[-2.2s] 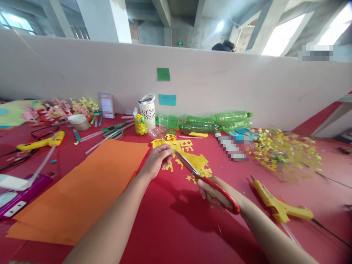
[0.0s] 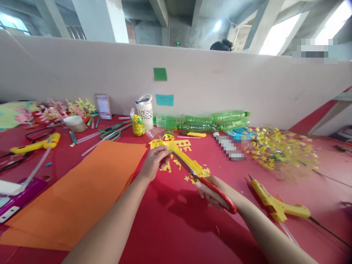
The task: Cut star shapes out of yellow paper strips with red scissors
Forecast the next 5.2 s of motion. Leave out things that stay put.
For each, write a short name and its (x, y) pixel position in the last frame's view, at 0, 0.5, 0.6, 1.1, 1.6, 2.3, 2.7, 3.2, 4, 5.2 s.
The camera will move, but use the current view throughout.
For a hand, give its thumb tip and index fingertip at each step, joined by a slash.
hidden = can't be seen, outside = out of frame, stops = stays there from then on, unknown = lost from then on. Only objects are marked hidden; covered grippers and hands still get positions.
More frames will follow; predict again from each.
yellow paper strip with star cutout: (186, 159) (192, 156) (191, 151) (191, 152) (188, 153) (185, 161) (191, 156) (178, 161) (171, 155) (173, 159)
left hand: (169, 151)/(167, 159) (172, 151)/(170, 159) (172, 152)/(171, 160) (172, 151)/(172, 159) (170, 152)/(171, 159) (167, 155)/(167, 159) (175, 153)/(173, 161) (171, 150)/(171, 150) (167, 149)/(169, 153) (167, 151)/(169, 152)
right hand: (194, 182)/(203, 197) (192, 181)/(199, 198) (192, 181)/(199, 198) (189, 179)/(199, 198) (189, 181)/(199, 199) (191, 182)/(200, 201) (190, 179)/(198, 195) (187, 185)/(198, 196) (189, 184)/(196, 200) (190, 183)/(200, 200)

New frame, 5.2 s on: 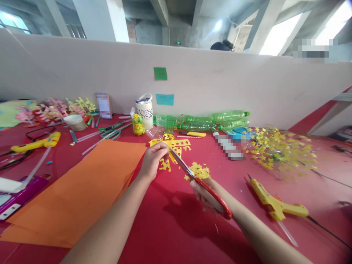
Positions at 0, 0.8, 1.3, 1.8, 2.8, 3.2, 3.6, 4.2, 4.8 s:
red-handled scissors: (197, 180) (197, 180) (198, 181) (198, 181) (215, 162) (219, 160) (216, 161) (211, 159) (209, 157)
yellow paper strip with star cutout: (173, 158) (174, 157) (173, 162) (175, 162) (172, 194) (179, 189) (184, 175) (190, 164) (186, 160)
left hand: (167, 150)/(168, 151) (170, 151)/(171, 158) (169, 152)/(168, 160) (169, 152)/(168, 161) (189, 167)/(186, 173) (179, 156)/(183, 170) (176, 162)/(179, 160) (183, 160)/(179, 156) (181, 160)/(178, 159)
right hand: (189, 182)/(199, 198) (190, 183)/(198, 199) (190, 184)/(198, 199) (189, 183)/(199, 198) (207, 162)/(207, 172) (211, 159)/(209, 169) (204, 166)/(209, 174) (202, 166)/(205, 170) (199, 162)/(205, 168)

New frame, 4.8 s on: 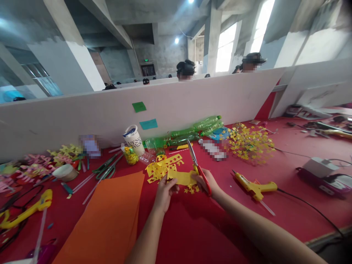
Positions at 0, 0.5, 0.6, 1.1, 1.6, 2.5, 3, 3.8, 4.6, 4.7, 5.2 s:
red-handled scissors: (199, 169) (197, 172) (198, 171) (193, 181) (191, 188) (191, 189) stops
yellow paper strip with star cutout: (182, 177) (177, 178) (176, 175) (158, 174) (149, 175) (151, 181) (148, 180) (149, 181) stops
left hand: (178, 179)/(175, 178) (187, 179)/(190, 189) (187, 177)/(190, 185) (169, 172)/(172, 176) (163, 171)/(165, 175) (166, 173)/(167, 177) stops
right hand: (192, 175)/(198, 179) (189, 179)/(195, 184) (190, 177)/(196, 183) (187, 188)/(198, 190) (186, 196)/(199, 197) (185, 197)/(199, 200) (185, 196)/(198, 202) (185, 193)/(195, 207) stops

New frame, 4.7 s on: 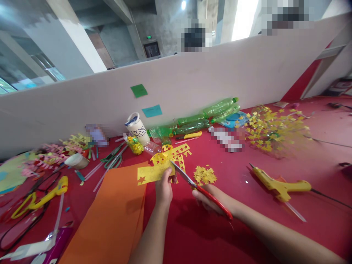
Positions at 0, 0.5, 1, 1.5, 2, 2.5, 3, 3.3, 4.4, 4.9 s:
red-handled scissors: (198, 188) (198, 187) (198, 187) (199, 185) (198, 187) (197, 187) (198, 187) (206, 169) (207, 170) (201, 184)
yellow paper strip with star cutout: (154, 173) (154, 173) (154, 173) (157, 176) (164, 180) (164, 181) (164, 181) (183, 177) (182, 160) (159, 156)
left hand: (170, 168)/(170, 173) (170, 168)/(170, 173) (170, 168)/(171, 173) (171, 167)/(174, 173) (176, 166)/(180, 176) unknown
right hand: (192, 191)/(203, 206) (192, 190)/(204, 204) (191, 191)/(204, 203) (192, 190)/(204, 201) (192, 190)/(199, 205) (190, 189)/(199, 205) (189, 189)/(200, 202) (198, 181)/(208, 190) (198, 178)/(206, 184) (196, 193)/(211, 194)

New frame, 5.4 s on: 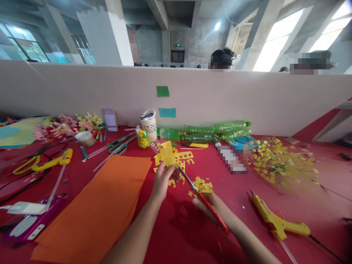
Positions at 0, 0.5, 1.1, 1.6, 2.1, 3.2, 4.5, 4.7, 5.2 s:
yellow paper strip with star cutout: (168, 155) (168, 155) (168, 155) (166, 155) (164, 162) (165, 163) (177, 156) stops
left hand: (176, 166)/(174, 166) (175, 166)/(174, 165) (175, 166)/(173, 164) (174, 166)/(174, 167) (176, 169)/(177, 173) (177, 169)/(177, 172) (173, 164)/(171, 165) stops
right hand: (192, 201)/(206, 209) (192, 198)/(200, 211) (193, 195)/(201, 211) (193, 199)/(202, 211) (194, 196)/(199, 211) (192, 193)/(199, 211) (192, 200)/(203, 213) stops

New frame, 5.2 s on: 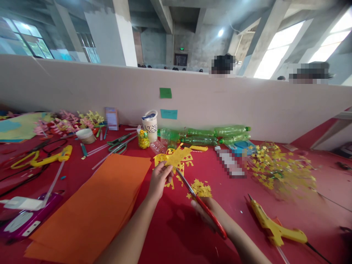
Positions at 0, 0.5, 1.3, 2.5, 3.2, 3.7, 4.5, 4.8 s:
yellow paper strip with star cutout: (178, 157) (179, 157) (180, 157) (179, 156) (172, 155) (172, 156) (184, 156) (185, 165)

